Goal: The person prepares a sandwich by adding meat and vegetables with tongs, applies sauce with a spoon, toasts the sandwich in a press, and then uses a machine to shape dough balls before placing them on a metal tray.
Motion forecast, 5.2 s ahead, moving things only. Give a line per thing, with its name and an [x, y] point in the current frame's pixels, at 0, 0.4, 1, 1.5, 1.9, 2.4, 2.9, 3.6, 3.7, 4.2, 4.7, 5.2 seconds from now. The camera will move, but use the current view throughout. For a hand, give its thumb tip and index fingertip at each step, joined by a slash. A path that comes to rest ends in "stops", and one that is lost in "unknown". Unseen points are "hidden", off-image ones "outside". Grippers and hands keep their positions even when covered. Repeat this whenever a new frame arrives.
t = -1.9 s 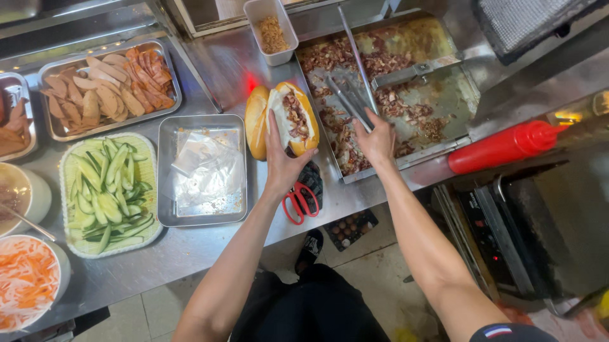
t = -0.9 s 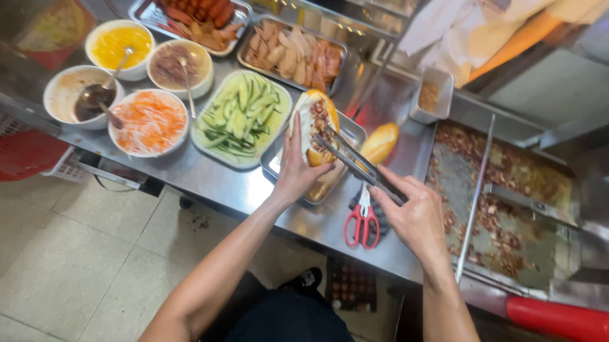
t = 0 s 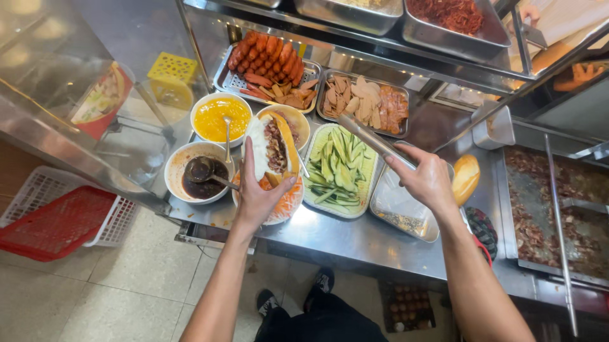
filled baguette sandwich: [272, 147] [307, 130] [209, 175] [220, 183] [244, 173] [247, 159] [273, 150] [322, 96] [321, 97] [320, 95] [321, 103] [306, 134]
metal tongs: [379, 144] [412, 162] [310, 190] [313, 196] [289, 178] [298, 197] [337, 171] outside outside outside outside [367, 140]
portion of shredded carrot and radish: hidden hidden hidden [264, 183] [236, 162] [248, 156] [274, 144] [323, 90] [322, 91] [320, 90] [322, 97] [310, 140]
portion of pale shredded topping: hidden hidden hidden hidden hidden hidden hidden outside outside outside outside [306, 116]
left hand: [294, 180]/[245, 134] [316, 161]/[287, 114] [229, 204]/[180, 164] [243, 214]/[192, 173] [271, 201]/[214, 167] [275, 188]/[218, 149] [296, 186]/[247, 136] [339, 131]/[297, 76] [338, 131]/[297, 78] [338, 126]/[295, 77] [339, 133]/[296, 85] [329, 166]/[279, 123]
right hand: [388, 159]/[397, 147] [425, 178]/[432, 163] [324, 204]/[324, 188] [328, 213]/[330, 193] [309, 199]/[313, 174] [317, 217]/[322, 192] [352, 192]/[353, 164] outside outside outside [434, 10]/outside [381, 162]/[388, 141]

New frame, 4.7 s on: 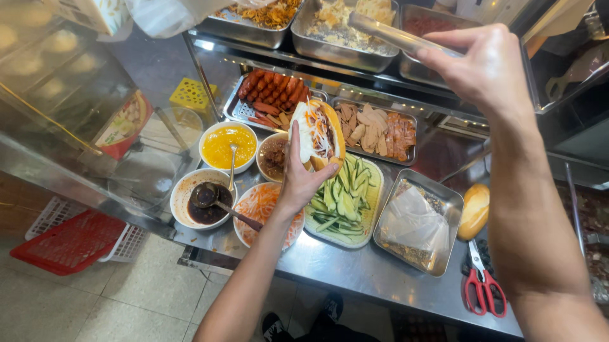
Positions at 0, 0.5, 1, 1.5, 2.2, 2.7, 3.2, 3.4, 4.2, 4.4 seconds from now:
filled baguette sandwich: [318, 136] [302, 166] [286, 187] [281, 209] [221, 246] [171, 270] [162, 268] [167, 258] [176, 222] [166, 233]
metal tongs: [404, 40] [361, 175] [335, 223] [319, 217] [341, 186] [339, 193] stops
sauce ladle with brown handle: [226, 208] [226, 208] [226, 208] [226, 208] [226, 208] [226, 206] [231, 194] [235, 189] [244, 185] [241, 173]
portion of shredded carrot and radish: [319, 130] [306, 172] hidden hidden hidden hidden hidden hidden hidden hidden
portion of pale shredded topping: [350, 18] [298, 152] [276, 186] [287, 212] [222, 239] [177, 262] [170, 259] [175, 249] [187, 213] [179, 224]
left hand: [336, 165]/[293, 119] [325, 198]/[275, 156] [313, 220]/[261, 173] [310, 242]/[255, 202] [254, 278]/[189, 249] [171, 303]/[140, 272] [148, 296]/[137, 264] [142, 284]/[145, 254] [122, 245]/[150, 204] [108, 273]/[142, 223]
right hand: [423, 53]/[431, 34] [373, 199]/[383, 177] [350, 251]/[358, 225] [330, 241]/[335, 217] [350, 209]/[360, 198] [242, 216]/[248, 203] [249, 196]/[251, 189] [264, 188]/[262, 184] [296, 194]/[292, 188] [295, 195]/[290, 182]

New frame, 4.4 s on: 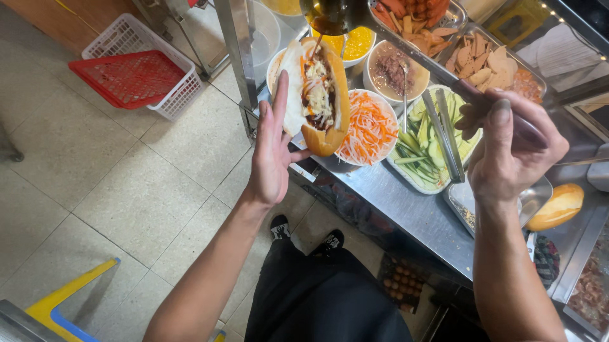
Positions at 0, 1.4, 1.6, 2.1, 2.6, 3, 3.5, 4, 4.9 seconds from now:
filled baguette sandwich: [315, 95] [494, 166] [576, 265] outside outside outside outside hidden hidden
sauce ladle with brown handle: [423, 59] [332, 108] [332, 108] hidden hidden hidden hidden hidden hidden
portion of pale shredded topping: [318, 92] [498, 165] [580, 268] hidden hidden hidden hidden hidden hidden
left hand: [261, 111]/[282, 74] [457, 174]/[471, 134] [570, 262]/[576, 256] outside outside outside outside outside outside
right hand: [500, 108]/[494, 92] [503, 208]/[495, 180] [583, 309]/[574, 285] outside outside outside outside outside outside

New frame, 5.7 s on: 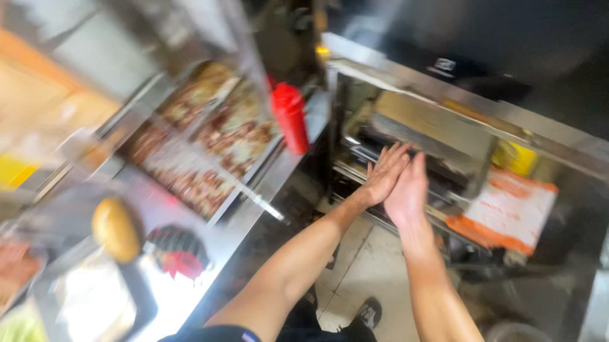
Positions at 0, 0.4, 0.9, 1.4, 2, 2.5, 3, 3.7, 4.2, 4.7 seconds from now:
metal tongs: hidden outside outside outside outside outside outside outside outside [70, 283]
white and orange paper bag: [504, 209] [504, 209] [504, 209] [504, 209] [498, 208] [515, 218] [415, 252] outside outside outside
left hand: [399, 158]/[404, 148] [317, 183]/[323, 167] [301, 216]/[304, 217] [429, 256]/[426, 249] [424, 274]/[416, 248] [504, 277]/[494, 245] [417, 256]/[412, 244] outside outside outside
right hand: [422, 157]/[399, 142] [335, 168]/[326, 154] [388, 174]/[384, 189] outside [508, 234]/[521, 239] [547, 234]/[561, 217] [432, 240]/[430, 224] outside outside [140, 295]/[133, 276]

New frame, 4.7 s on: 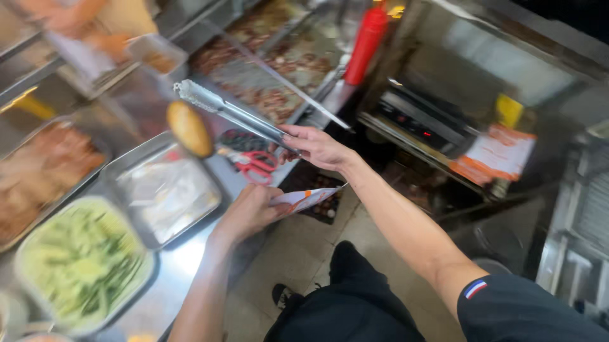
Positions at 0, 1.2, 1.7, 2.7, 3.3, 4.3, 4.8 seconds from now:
metal tongs: [238, 116] [437, 122] [438, 112] [433, 116] [432, 129] [439, 111] [462, 110]
sandwich press lid: [447, 85] [439, 95] [443, 90] [442, 92] [451, 85] [457, 74] [453, 77]
white and orange paper bag: [306, 198] [400, 112] [404, 109] [401, 110] [410, 92] [438, 50] [433, 55]
left hand: [289, 209]/[288, 202] [391, 104]/[393, 104] [395, 105]/[398, 102] [393, 104]/[396, 98] [406, 76]/[405, 75] [444, 30]/[445, 24] [429, 42]/[443, 26]
right hand: [286, 139]/[269, 133] [435, 140]/[429, 140] [434, 130]/[426, 129] [437, 132]/[424, 133] [439, 143]/[428, 145] [436, 126]/[433, 128] [460, 121]/[461, 123]

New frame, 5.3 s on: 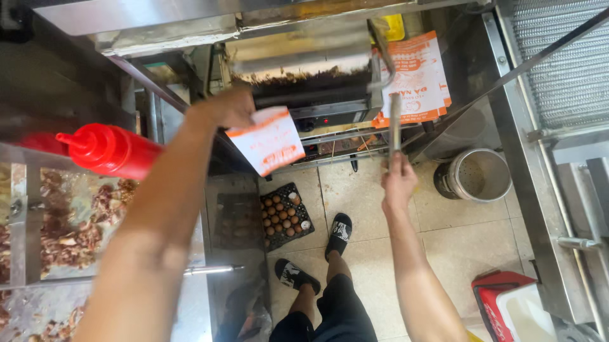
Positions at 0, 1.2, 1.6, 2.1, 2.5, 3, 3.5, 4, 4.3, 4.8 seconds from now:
metal tongs: [395, 131] [312, 93] [312, 90] [317, 89] [367, 118] [341, 142] [337, 135] [328, 144] [332, 143] [341, 140]
white and orange paper bag: [267, 141] [278, 154] [278, 153] stops
left hand: [249, 126]/[245, 123] [268, 154]/[266, 147] [263, 155]/[267, 149] [270, 156]/[268, 149] [261, 155]/[265, 150] stops
right hand: [395, 156]/[391, 151] [317, 121]/[329, 105] [316, 119]/[328, 105] [320, 117]/[331, 105] [350, 142]/[355, 136] [326, 142]/[323, 145] [312, 125]/[318, 128] [320, 136]/[310, 139] [324, 133]/[312, 138] [329, 133]/[318, 137]

